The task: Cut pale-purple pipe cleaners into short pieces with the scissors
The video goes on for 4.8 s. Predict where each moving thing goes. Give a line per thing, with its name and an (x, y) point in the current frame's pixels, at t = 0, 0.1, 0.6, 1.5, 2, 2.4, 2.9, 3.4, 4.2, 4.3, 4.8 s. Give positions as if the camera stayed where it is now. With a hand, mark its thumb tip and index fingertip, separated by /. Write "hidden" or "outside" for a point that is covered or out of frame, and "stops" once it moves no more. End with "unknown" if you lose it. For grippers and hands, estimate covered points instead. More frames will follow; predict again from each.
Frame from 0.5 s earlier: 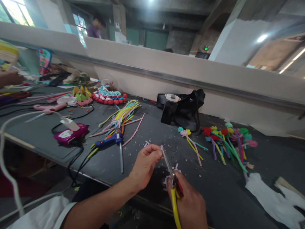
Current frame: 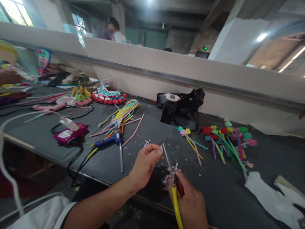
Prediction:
yellow and red handled scissors: (174, 182) (176, 181) (188, 177) (188, 175) (187, 166) (183, 165) (174, 176) (174, 178) stops
short pale-purple pipe cleaner piece: hidden hidden hidden hidden (174, 165) (171, 161) (160, 146) (160, 146) stops
left hand: (162, 152)/(161, 153) (163, 152)/(162, 153) (159, 153)/(160, 153) (171, 168)/(174, 171) (172, 165)/(174, 166) (170, 164)/(170, 164) (161, 149)/(160, 148) (162, 150)/(159, 149) (161, 151)/(160, 150) stops
right hand: (172, 179)/(171, 172) (172, 179)/(171, 172) (183, 173)/(184, 168) (186, 174)/(184, 167) (181, 165)/(182, 156) (176, 162)/(177, 154) (172, 172)/(172, 163) (173, 175)/(170, 170) (175, 179)/(171, 173) (175, 179)/(171, 172) (175, 179)/(172, 169)

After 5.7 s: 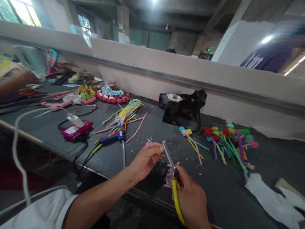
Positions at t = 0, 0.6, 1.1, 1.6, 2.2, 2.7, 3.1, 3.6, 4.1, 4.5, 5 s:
yellow and red handled scissors: (174, 177) (173, 176) (173, 175) (174, 173) (188, 171) (172, 174) (172, 175) (173, 175) (179, 174) (180, 173) (171, 177)
short pale-purple pipe cleaner piece: (163, 145) (163, 145) (166, 152) (169, 154) (172, 158) (167, 153) (167, 153) (167, 153) (167, 150) (168, 152) (159, 143)
left hand: (164, 149)/(162, 148) (164, 149)/(162, 148) (167, 153)/(166, 152) (169, 156)/(168, 154) (173, 162)/(171, 163) (168, 155)/(166, 156) (168, 156)/(166, 156) (168, 156)/(167, 156) (168, 156)/(166, 156) (168, 157)/(166, 156) (160, 147)/(159, 147)
right hand: (174, 176)/(172, 168) (173, 176)/(171, 169) (175, 176)/(172, 166) (174, 174)/(171, 164) (178, 165)/(179, 159) (171, 172)/(170, 160) (170, 172)/(168, 162) (170, 172)/(168, 164) (172, 167)/(171, 164) (171, 167)/(173, 161) (166, 171)/(167, 166)

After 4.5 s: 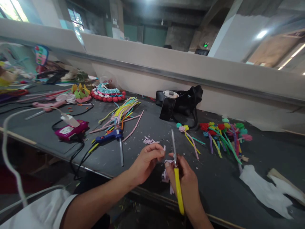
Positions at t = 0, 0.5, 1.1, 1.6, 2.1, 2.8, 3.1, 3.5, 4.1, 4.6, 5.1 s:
yellow and red handled scissors: (176, 169) (168, 173) (168, 174) (167, 174) (168, 174) (184, 164) (188, 164) (189, 165) (168, 171) stops
short pale-purple pipe cleaner piece: (164, 148) (156, 140) (157, 140) (156, 140) (157, 140) (169, 160) (170, 161) (171, 162) (161, 143) (162, 144) (162, 145)
left hand: (165, 153)/(163, 153) (156, 144)/(155, 144) (157, 144)/(156, 144) (157, 144)/(156, 144) (158, 144)/(157, 144) (167, 163)/(169, 165) (170, 164)/(171, 167) (170, 166)/(170, 167) (162, 146)/(161, 149) stops
right hand: (168, 163)/(170, 157) (164, 167)/(164, 162) (164, 168)/(163, 166) (163, 168)/(162, 166) (163, 168)/(161, 168) (172, 160)/(176, 153) (175, 160)/(179, 152) (175, 161)/(177, 152) (168, 169)/(168, 159) (167, 170)/(167, 158) (168, 169)/(164, 159)

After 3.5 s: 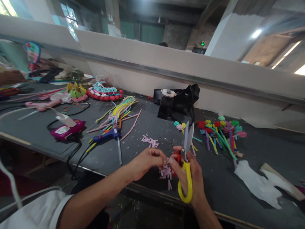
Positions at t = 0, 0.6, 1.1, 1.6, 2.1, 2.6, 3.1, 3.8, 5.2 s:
yellow and red handled scissors: (186, 162) (166, 169) (165, 168) (165, 168) (166, 168) (167, 165) (185, 163) (186, 163) (168, 170)
short pale-purple pipe cleaner piece: (168, 160) (159, 141) (160, 142) (160, 143) (161, 144) (162, 145) (168, 154) (169, 155) (157, 142)
left hand: (168, 163)/(167, 164) (159, 144)/(159, 147) (161, 146)/(161, 148) (160, 145)/(161, 147) (162, 148)/(161, 151) (162, 148)/(162, 150) (167, 157)/(167, 159) (169, 157)/(167, 158) (158, 143)/(158, 145)
right hand: (172, 158)/(174, 149) (166, 167)/(165, 156) (165, 168)/(165, 156) (165, 167)/(162, 157) (167, 167)/(164, 156) (166, 163)/(164, 159) (174, 157)/(179, 148) (176, 157)/(178, 149) (171, 170)/(169, 159)

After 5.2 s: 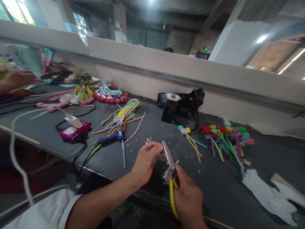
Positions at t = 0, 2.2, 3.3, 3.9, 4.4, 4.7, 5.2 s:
yellow and red handled scissors: (173, 176) outside outside (194, 220) (195, 219) (194, 219) (192, 212)
short pale-purple pipe cleaner piece: (163, 146) (157, 145) (168, 146) (193, 174) (196, 178) (196, 178) (198, 175)
left hand: (163, 147)/(163, 149) (154, 145)/(156, 145) (169, 149)/(167, 152) (197, 181)/(195, 185) (201, 183)/(198, 186) (202, 184)/(198, 187) (202, 181)/(200, 183)
right hand: (176, 175)/(174, 164) outside outside/(182, 221) (190, 213)/(193, 195) (190, 211)/(192, 195) (191, 211)/(191, 195) (189, 206)/(187, 192)

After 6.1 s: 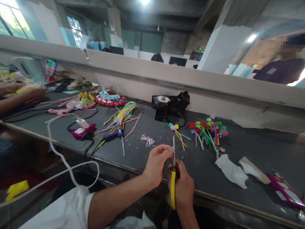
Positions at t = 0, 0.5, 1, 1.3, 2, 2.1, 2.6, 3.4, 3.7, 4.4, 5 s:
yellow and red handled scissors: (174, 170) (188, 170) (190, 172) (190, 174) (188, 174) (187, 174) (179, 171) (176, 179) (177, 178) (178, 185) (178, 185)
short pale-purple pipe cleaner piece: (173, 149) (161, 142) hidden hidden hidden hidden hidden hidden hidden hidden hidden
short pale-purple pipe cleaner piece: hidden hidden hidden hidden (160, 150) (160, 149) (161, 152) (163, 152) (165, 150) (166, 153) (168, 154)
left hand: (175, 151)/(174, 153) (159, 143)/(160, 145) (150, 141)/(153, 140) (159, 153)/(159, 153) (157, 153)/(158, 153) (158, 152)/(159, 152) (159, 154)/(160, 153) (164, 151)/(162, 151) (167, 154)/(166, 156) (169, 161)/(167, 163) (171, 164)/(169, 165)
right hand: (172, 168)/(172, 160) (183, 165)/(184, 161) (183, 168)/(186, 163) (183, 168)/(186, 163) (182, 169)/(184, 163) (182, 169)/(184, 163) (177, 168)/(180, 162) (179, 182)/(176, 173) (178, 179)/(177, 168) (179, 185)/(178, 174) (179, 184)/(177, 173)

